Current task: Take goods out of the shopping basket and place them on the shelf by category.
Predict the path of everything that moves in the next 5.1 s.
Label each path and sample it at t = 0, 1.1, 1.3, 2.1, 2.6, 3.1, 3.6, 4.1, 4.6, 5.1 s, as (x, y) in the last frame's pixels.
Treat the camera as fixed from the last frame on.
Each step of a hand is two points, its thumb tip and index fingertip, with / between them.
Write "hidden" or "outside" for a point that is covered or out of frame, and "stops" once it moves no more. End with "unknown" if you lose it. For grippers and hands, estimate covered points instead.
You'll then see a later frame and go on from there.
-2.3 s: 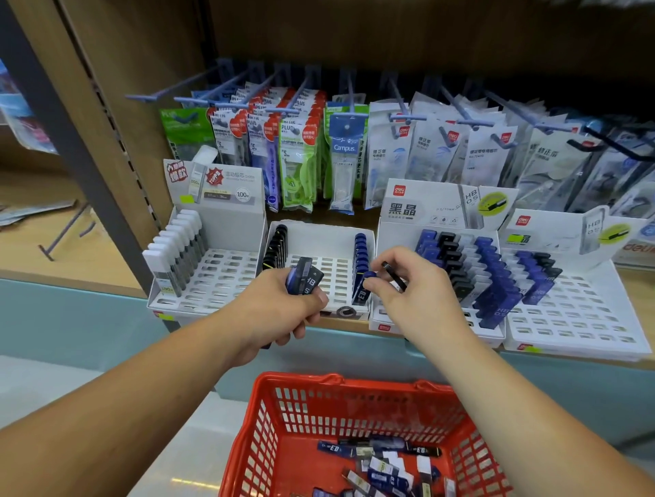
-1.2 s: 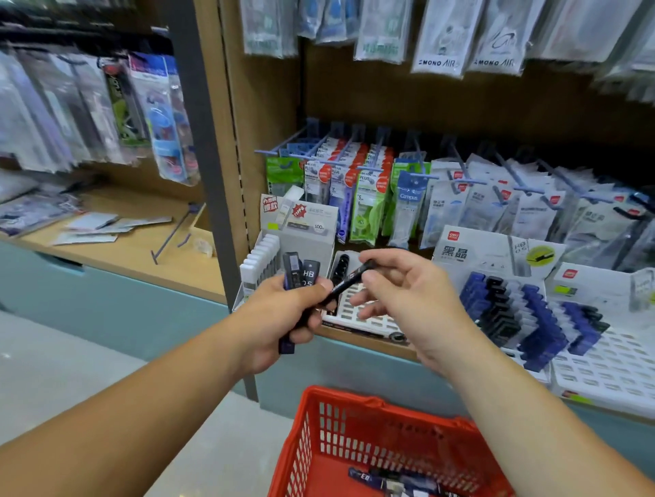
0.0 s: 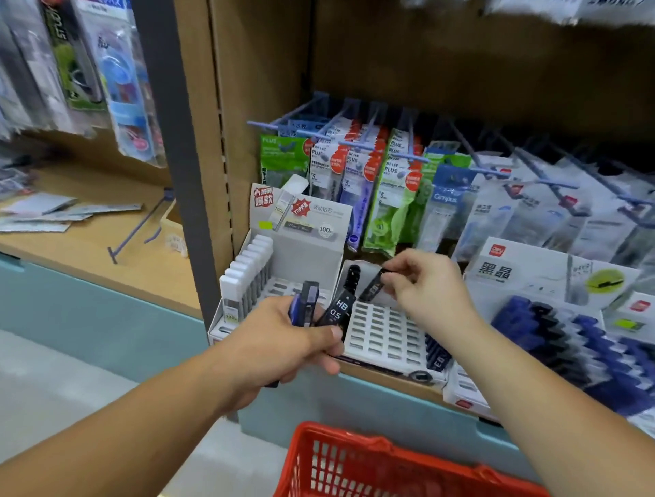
black HB pencil lead case: (337, 313) (358, 303) (371, 288) (411, 310) (435, 323) hidden hidden hidden hidden hidden
black HB pencil lead case: (309, 302) (330, 301) (348, 296) (371, 303) (443, 331) hidden hidden hidden hidden hidden
blue E3 pencil lead case: hidden hidden (334, 295) (346, 296) (356, 293) (369, 298) (436, 289) (423, 297) stops
purple-blue HB pencil lead case: (296, 312) (315, 314) (315, 326) (320, 314) (320, 317) (315, 312) (359, 364) (366, 359) (364, 356) (383, 363)
left hand: (337, 331)/(328, 330) (368, 319)/(353, 331) (363, 331)/(358, 330) (358, 318)/(354, 328) (357, 314)/(354, 318) (344, 310)/(347, 323) (385, 333)/(386, 345) (395, 327)/(398, 343) (393, 324)/(394, 339) (408, 323)/(419, 342)
right hand: (387, 275)/(383, 273) (360, 301)/(357, 284) (379, 268)/(375, 265) (377, 279)/(372, 281) (393, 278)/(374, 272) (383, 277)/(384, 273) (453, 270)/(455, 262) (426, 288)/(433, 286) (431, 291)/(438, 289) (432, 285)/(421, 278)

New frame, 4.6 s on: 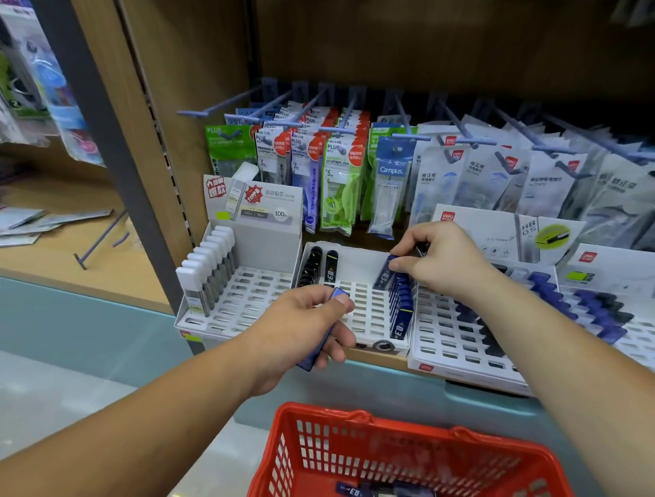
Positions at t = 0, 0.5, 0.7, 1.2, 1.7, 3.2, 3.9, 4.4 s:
black HB pencil lead case: hidden hidden hidden hidden outside (605, 373) (631, 361) (653, 314)
black HB pencil lead case: hidden hidden hidden hidden hidden (625, 386) outside outside
purple-blue HB pencil lead case: (322, 330) (338, 333) (334, 338) (355, 331) (499, 330) (473, 306) hidden hidden
left hand: (347, 296)/(352, 312) (360, 293)/(372, 311) (360, 298)/(372, 314) (352, 298)/(348, 313) (475, 321)/(458, 317) (468, 296)/(486, 290) outside/(635, 371) outside/(649, 336)
right hand: (389, 262)/(394, 260) (389, 257)/(380, 252) (388, 261)/(378, 251) (416, 270)/(395, 260) (554, 312)/(583, 371) (603, 354)/(590, 322) (645, 341)/(636, 310) outside

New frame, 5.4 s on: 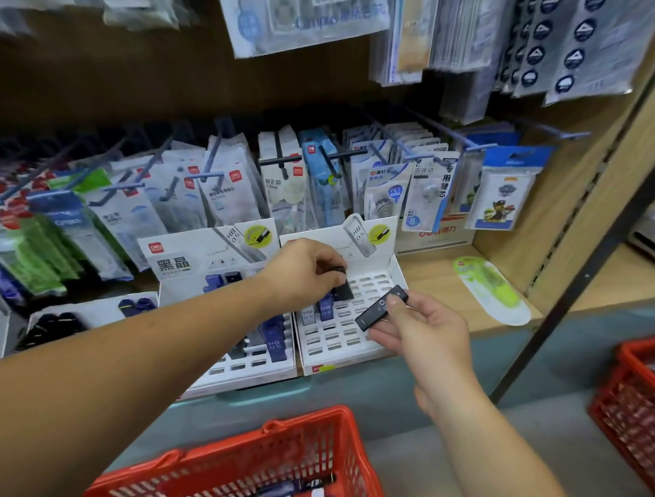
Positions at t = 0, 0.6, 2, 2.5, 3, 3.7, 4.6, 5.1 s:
black HB pencil lead case: (341, 287) (341, 297) (344, 302) stops
black HB pencil lead case: (382, 308) (366, 305) hidden hidden hidden hidden hidden hidden
left hand: (339, 276)/(344, 273) (341, 280)/(344, 276) (250, 342)/(257, 337) outside outside outside outside outside
right hand: (389, 300)/(387, 295) (375, 304)/(377, 294) (305, 364)/(328, 371) outside outside outside outside outside

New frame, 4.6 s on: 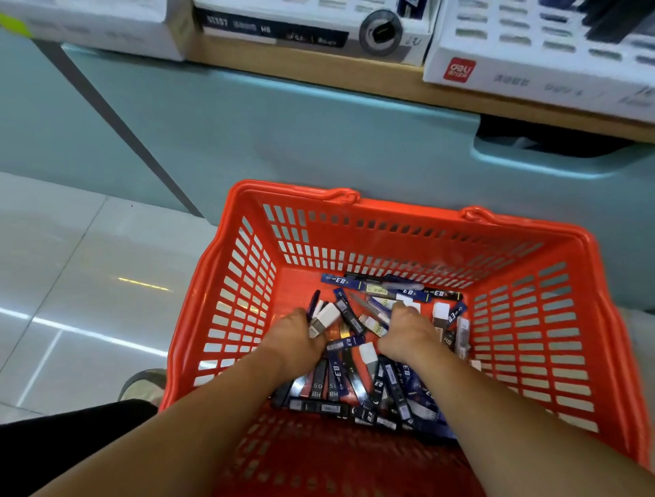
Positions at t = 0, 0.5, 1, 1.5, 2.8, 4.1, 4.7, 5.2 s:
white-capped clear pencil lead case: (323, 320) (333, 321) (335, 317) (371, 253) outside hidden outside outside
white-capped clear pencil lead case: (375, 324) (385, 307) (417, 331) (477, 197) hidden hidden hidden outside
blue E3 pencil lead case: hidden (402, 311) (430, 300) (516, 267) hidden hidden hidden outside
bunch of blue and black pencil lead cases: (312, 307) (327, 308) (324, 308) (386, 305) outside hidden outside outside
left hand: (326, 330)/(311, 323) (342, 339)/(334, 330) (346, 341)/(335, 323) (425, 316)/(403, 313) (341, 64)/(360, 37) unknown
right hand: (385, 341)/(392, 319) (401, 341)/(395, 325) (400, 349)/(424, 327) (405, 186)/(397, 230) outside unknown

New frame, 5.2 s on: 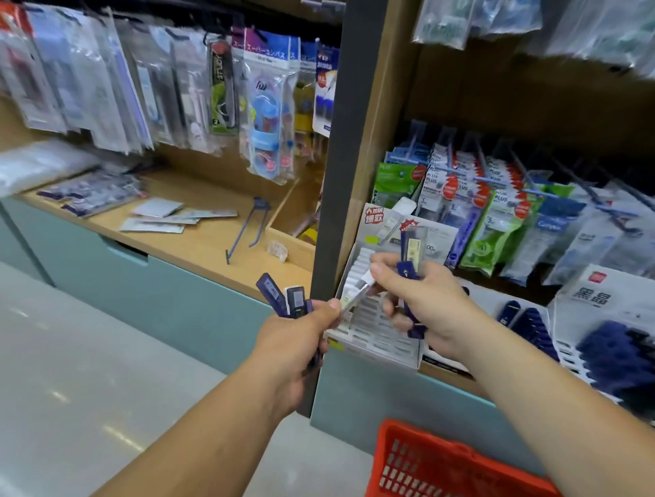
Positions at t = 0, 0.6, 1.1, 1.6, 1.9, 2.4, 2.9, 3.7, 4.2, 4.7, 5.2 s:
white-capped clear pencil lead case: (355, 294) (353, 306) (345, 314) hidden hidden hidden hidden hidden hidden hidden hidden
white-capped clear pencil lead case: hidden hidden hidden hidden (404, 300) (400, 288) (393, 268) (387, 271) stops
white-capped clear pencil lead case: (413, 251) (387, 259) (357, 281) (396, 258) (439, 239) (442, 239) (414, 239) (431, 235) (445, 253) (432, 272) (418, 292)
blue E3 pencil lead case: (411, 297) (391, 281) (373, 303) (410, 284) (446, 265) (447, 261) (417, 257) (430, 280) (437, 298) (422, 317) (372, 277)
blue E3 pencil lead case: (404, 249) (396, 261) (366, 282) (398, 266) (417, 256) (451, 239) (422, 238) (426, 287) (428, 323) (430, 296) (431, 269)
bunch of blue and black pencil lead cases: (285, 301) (292, 313) (300, 320) (360, 311) (361, 305) (348, 297) (344, 319) (359, 312) (373, 300) (390, 288) (345, 269)
left hand: (338, 302)/(331, 308) (329, 314)/(319, 333) (338, 323)/(326, 346) (403, 328)/(394, 342) (398, 306)/(398, 317) (373, 299)/(378, 306) (367, 327)/(368, 341) (383, 314)/(384, 319) (396, 306)/(403, 311) (418, 290)/(429, 305) (369, 263)/(380, 268)
right hand: (373, 269)/(373, 263) (363, 281)/(370, 267) (352, 305)/(356, 297) (374, 292)/(376, 296) (415, 265)/(421, 276) (413, 266)/(417, 258) (397, 258)/(408, 251) (404, 244)/(409, 259) (421, 249)/(422, 272) (422, 238)/(391, 278) (412, 275)/(411, 287)

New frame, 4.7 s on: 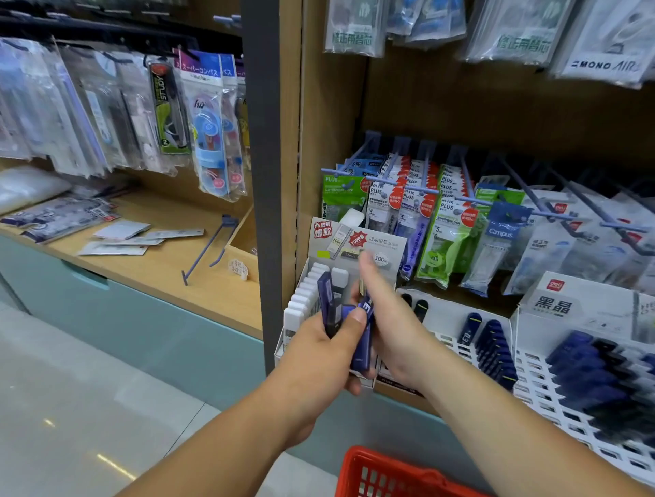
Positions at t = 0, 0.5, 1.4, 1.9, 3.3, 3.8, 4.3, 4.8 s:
white-capped clear pencil lead case: (375, 288) (362, 309) (359, 308) (351, 295) (336, 291) stops
blue E3 pencil lead case: (361, 336) (309, 296) (325, 313) (311, 358) (388, 395) (420, 378) (462, 390) (451, 373)
blue E3 pencil lead case: (374, 313) (374, 284) (404, 287) (388, 258) (463, 340) (520, 366) (526, 322) (483, 329)
bunch of blue and black pencil lead cases: (330, 306) (279, 288) (288, 301) (286, 331) (361, 346) (392, 347) (433, 366) (421, 359)
left hand: (358, 307)/(372, 322) (304, 280)/(319, 285) (317, 292)/(332, 296) (308, 336)/(318, 360) (394, 365)/(397, 387) (417, 362)/(414, 387) (457, 378)/(452, 405) (444, 368)/(440, 392)
right hand: (358, 252)/(331, 295) (355, 291)/(355, 304) (365, 297)/(381, 302) (352, 280)/(365, 269) (407, 345)/(414, 354) (510, 356)/(506, 370) (524, 316)/(513, 319) (496, 315)/(486, 305)

